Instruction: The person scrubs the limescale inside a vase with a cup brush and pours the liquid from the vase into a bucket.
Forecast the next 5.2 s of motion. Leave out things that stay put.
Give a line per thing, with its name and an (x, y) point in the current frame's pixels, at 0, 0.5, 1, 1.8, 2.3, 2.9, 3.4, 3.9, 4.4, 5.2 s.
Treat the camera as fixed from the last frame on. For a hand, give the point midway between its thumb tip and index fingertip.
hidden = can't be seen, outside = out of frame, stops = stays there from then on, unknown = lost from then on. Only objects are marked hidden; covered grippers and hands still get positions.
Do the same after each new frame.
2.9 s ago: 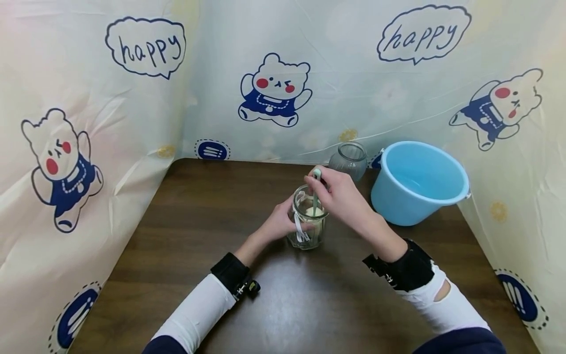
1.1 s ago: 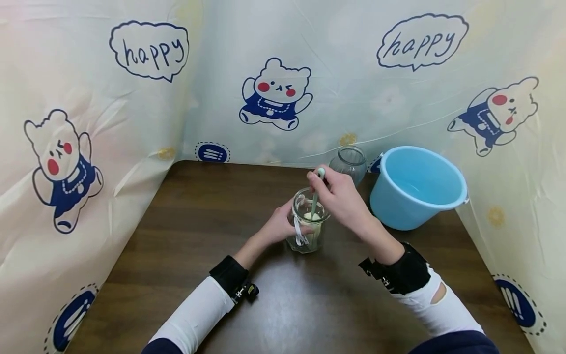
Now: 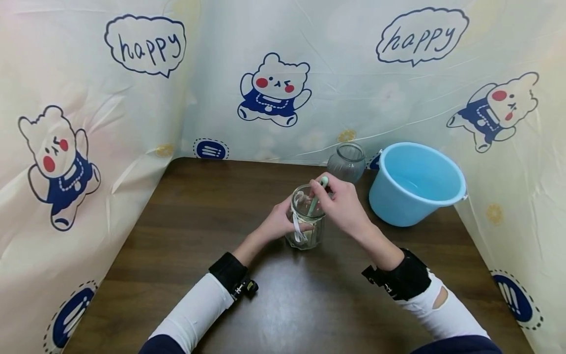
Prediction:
right hand: (303, 188) (300, 191) (306, 181) (301, 185) (308, 177) (304, 178) (301, 180) (294, 189) (296, 189) (299, 190)

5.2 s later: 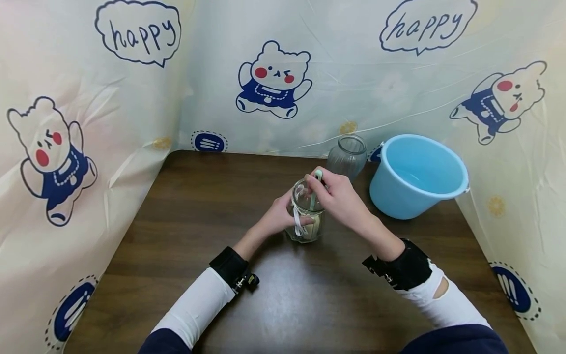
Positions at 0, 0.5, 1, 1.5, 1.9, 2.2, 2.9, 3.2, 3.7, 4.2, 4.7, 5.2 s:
sponge cup brush with green handle: (312, 206) (313, 200) (313, 202) (312, 199) (318, 190) (310, 200) (308, 199) (314, 197) (313, 205) (310, 200) (308, 196) (310, 194)
right hand: (300, 184) (307, 174) (306, 179) (309, 175) (316, 166) (302, 180) (294, 184) (302, 178) (298, 184) (300, 179) stops

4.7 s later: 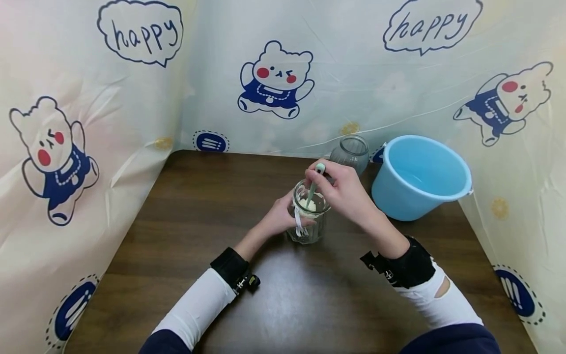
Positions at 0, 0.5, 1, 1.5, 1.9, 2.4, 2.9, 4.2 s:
sponge cup brush with green handle: (310, 198) (312, 195) (314, 195) (315, 197) (323, 186) (328, 185) (321, 188) (321, 182)
right hand: (298, 178) (301, 178) (301, 175) (304, 174) (319, 158) (325, 159) (312, 170) (307, 150)

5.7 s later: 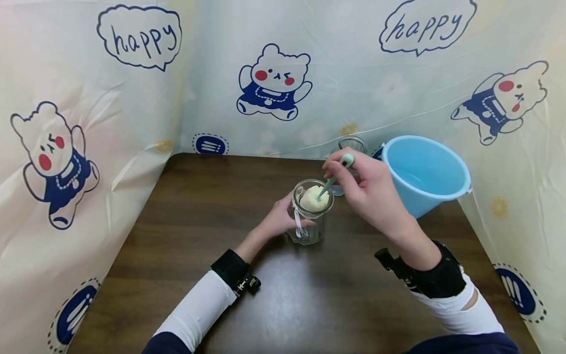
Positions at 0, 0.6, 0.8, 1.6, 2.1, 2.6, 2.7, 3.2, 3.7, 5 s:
sponge cup brush with green handle: (325, 188) (319, 188) (313, 194) (315, 194) (315, 197) (331, 185) (338, 184) (383, 172) (387, 210) (393, 276)
right hand: (319, 169) (309, 169) (302, 173) (305, 172) (306, 185) (326, 166) (335, 157) (402, 131) (377, 168) (356, 239)

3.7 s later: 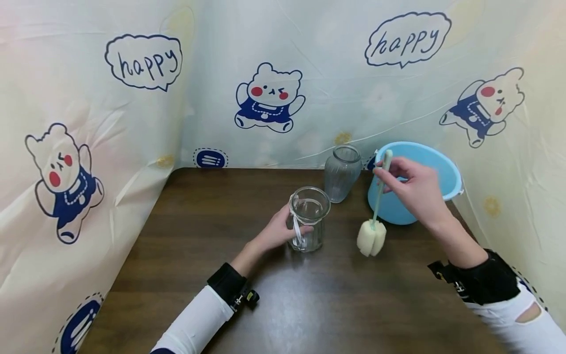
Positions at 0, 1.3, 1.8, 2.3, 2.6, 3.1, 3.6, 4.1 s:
sponge cup brush with green handle: (377, 209) (391, 277) (389, 281) (390, 282) stops
left hand: (301, 215) (301, 215) (301, 214) (301, 215) (301, 216) (284, 218) (254, 202) (255, 208)
right hand: (367, 172) (354, 244) (355, 245) (355, 245) (352, 238) (329, 218) (306, 215) (300, 212)

